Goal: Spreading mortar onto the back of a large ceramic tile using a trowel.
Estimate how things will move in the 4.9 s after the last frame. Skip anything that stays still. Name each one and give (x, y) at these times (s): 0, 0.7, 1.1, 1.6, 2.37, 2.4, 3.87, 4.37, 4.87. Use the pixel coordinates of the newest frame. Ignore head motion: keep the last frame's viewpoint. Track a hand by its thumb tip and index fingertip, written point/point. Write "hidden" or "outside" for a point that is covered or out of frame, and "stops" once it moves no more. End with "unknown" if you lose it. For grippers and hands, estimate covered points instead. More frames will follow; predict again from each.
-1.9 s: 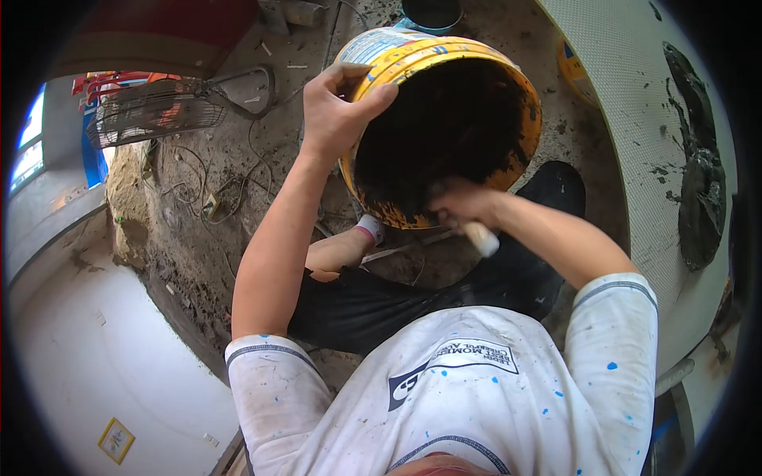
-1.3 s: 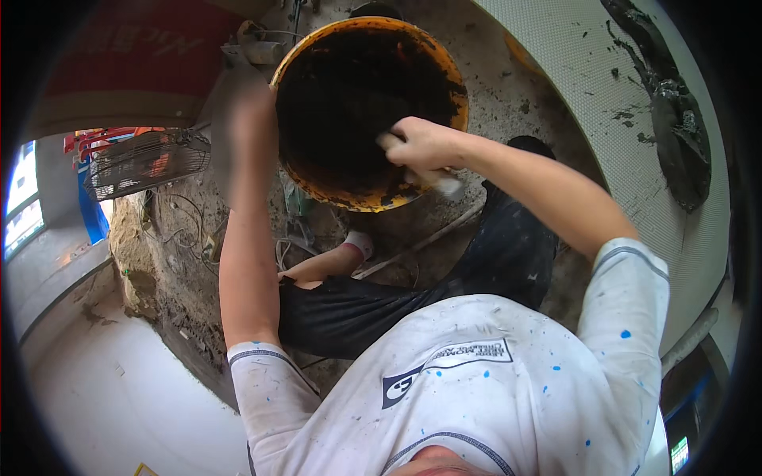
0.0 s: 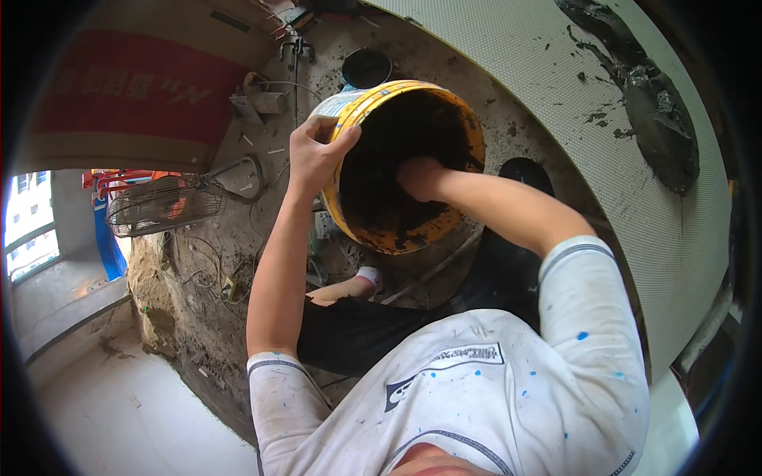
large yellow mortar bucket: (399, 164) (402, 166) (393, 172) (396, 170) (406, 165) (399, 168) (392, 167) (318, 138) (304, 127)
wooden-handled trowel: hidden hidden hidden (410, 163) (433, 196) (428, 194) (370, 203) (466, 103) (713, 171)
left hand: (358, 127)/(346, 123) (368, 142)/(351, 132) (379, 151)/(361, 137) (395, 148)/(373, 132) (417, 142)/(390, 128) (408, 144)/(381, 131) (332, 164)/(319, 156) (240, 112)/(258, 113) (120, 445)/(131, 432)
right hand: (410, 184)/(407, 180) (366, 160)/(359, 151) (404, 181)/(397, 174) (409, 166)/(405, 163) (419, 187)/(409, 175) (413, 186)/(403, 178) (359, 213)/(360, 210) (511, 176)/(523, 179) (708, 198)/(708, 206)

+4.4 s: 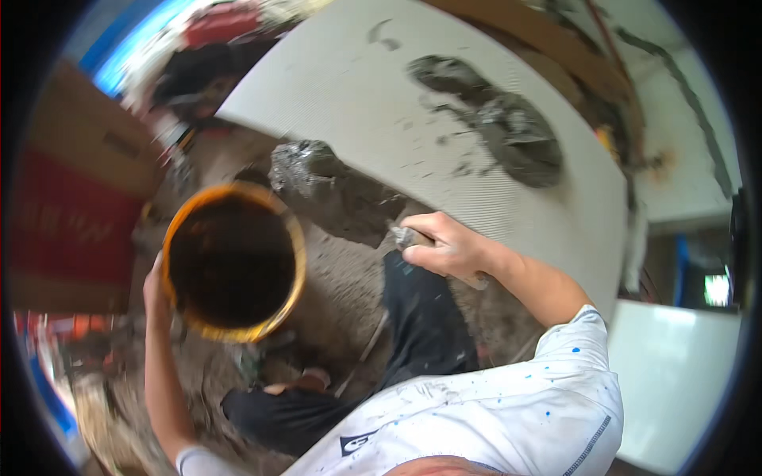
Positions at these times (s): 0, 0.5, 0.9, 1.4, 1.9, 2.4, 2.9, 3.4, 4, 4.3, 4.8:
large yellow mortar bucket: (233, 262) (220, 242) stops
wooden-handled trowel: (363, 212) (580, 149) (616, 155) (610, 136) (526, 97) (547, 150) (458, 111) (558, 179) (466, 105) (602, 196) (403, 47)
right hand: (413, 257)/(423, 254) (581, 174)/(585, 178) (615, 160)/(607, 169) (603, 141)/(601, 158) (528, 101)/(517, 108) (555, 163)/(563, 180) (473, 122)/(467, 142) (558, 178)/(549, 187) (463, 102)/(475, 118) (587, 197)/(586, 212) (407, 45)/(402, 62)

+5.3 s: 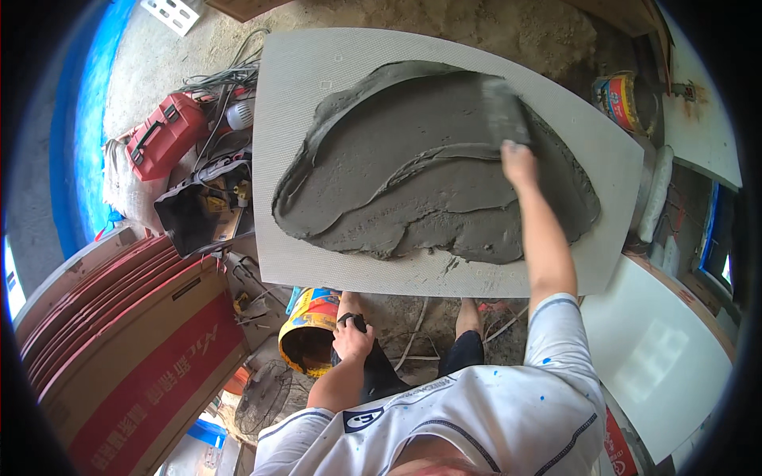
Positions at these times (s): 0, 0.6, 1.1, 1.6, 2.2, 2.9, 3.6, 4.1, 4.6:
wooden-handled trowel: (507, 125) (397, 127) (349, 138) (527, 184) (327, 217) (310, 129) (259, 55) (293, 74) (309, 99)
left hand: (368, 329)/(349, 322) (366, 326)/(348, 320) (361, 326)/(346, 321) (366, 330)/(349, 325) (356, 313)/(342, 305) (358, 307)/(345, 302) (349, 302)/(338, 297) (343, 304)/(334, 299) (352, 305)/(339, 298)
right hand: (502, 146)/(510, 156) (409, 142)/(412, 166) (365, 162)/(385, 153) (528, 188)/(524, 203) (331, 228)/(344, 235) (328, 138)/(339, 155) (268, 56)/(284, 50) (300, 60)/(319, 58) (316, 109)/(328, 110)

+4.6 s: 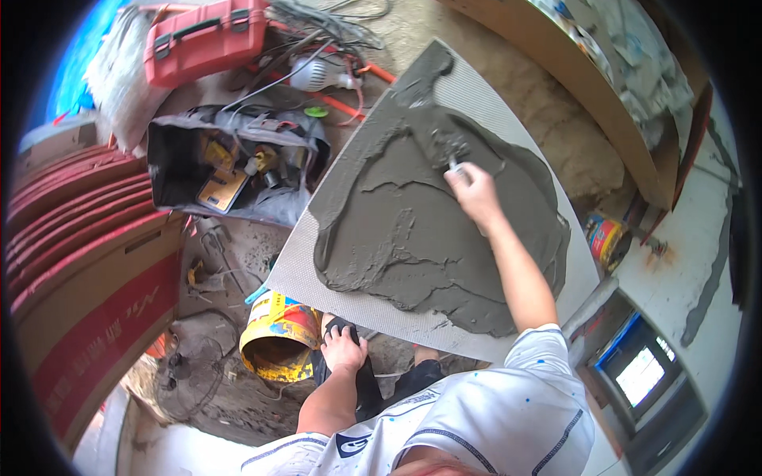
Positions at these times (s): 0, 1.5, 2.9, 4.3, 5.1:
wooden-handled trowel: (448, 151) (497, 69) (490, 49) (480, 81) (543, 299)
left hand: (363, 342)/(346, 329) (365, 342)/(349, 329) (367, 340)/(351, 327) (362, 343)/(346, 333) (376, 345)/(361, 335)
right hand: (452, 170)/(456, 175) (502, 73)/(499, 89) (495, 50)/(491, 65) (493, 89)/(479, 100) (546, 306)/(538, 300)

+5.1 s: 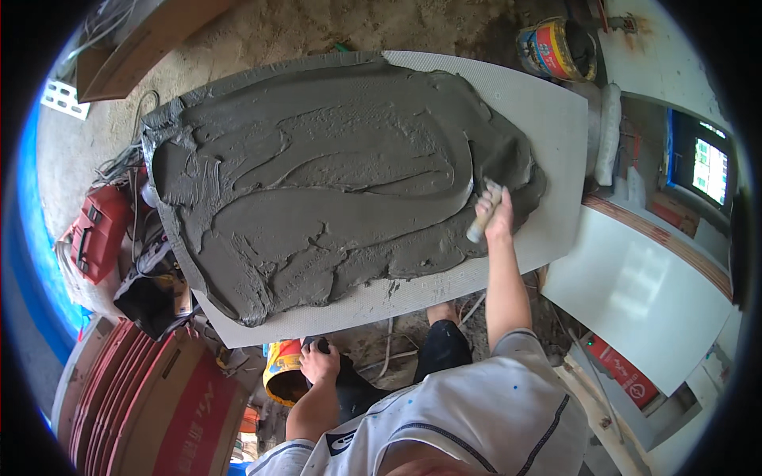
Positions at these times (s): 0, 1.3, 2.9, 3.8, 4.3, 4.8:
wooden-handled trowel: (495, 181) (416, 151) (477, 229) (416, 277) (293, 334) (427, 309)
left hand: (331, 347)/(317, 344) (327, 350)/(314, 346) (407, 351)/(391, 346) (365, 394)/(338, 379) (365, 395)/(346, 382) (365, 395)/(345, 383)
right hand: (505, 186)/(488, 186) (419, 161)/(411, 173) (482, 237)/(487, 235) (419, 298)/(425, 299) (306, 341)/(314, 351) (433, 315)/(425, 316)

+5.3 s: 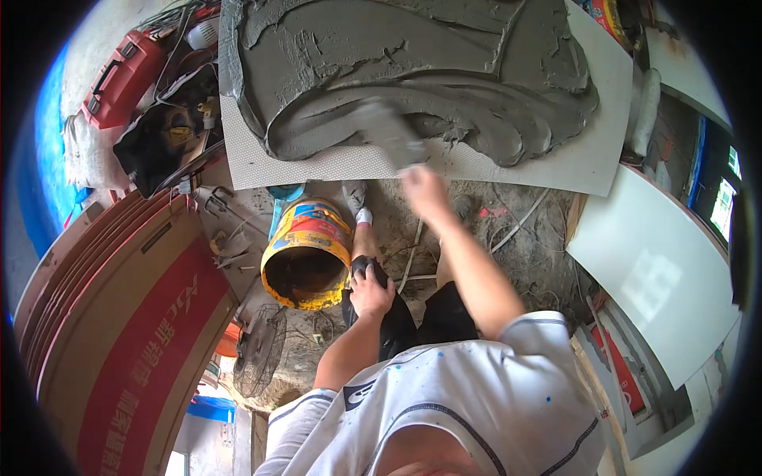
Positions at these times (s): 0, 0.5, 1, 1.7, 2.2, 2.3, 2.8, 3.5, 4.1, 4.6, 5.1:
wooden-handled trowel: (398, 143) (389, 163) (463, 186) (447, 185) (415, 194) (389, 218) (397, 203) (417, 150) (323, 179) (291, 172) (282, 189)
left hand: (387, 285)/(364, 269) (396, 283)/(376, 264) (396, 286)/(375, 267) (405, 286)/(383, 268) (405, 287)/(383, 271) (403, 287)/(381, 272) (401, 287)/(377, 274) (395, 288)/(372, 275) (395, 285)/(374, 273) (392, 280)/(371, 268) (389, 280)/(368, 270)
right hand: (399, 175)/(403, 180) (408, 180)/(405, 186) (470, 199)/(455, 203) (442, 212)/(443, 219) (421, 222)/(427, 224) (409, 241)/(417, 240) (411, 230)/(421, 229) (420, 179)/(426, 185) (343, 204)/(352, 206) (308, 177)/(320, 187) (300, 210)/(312, 208)

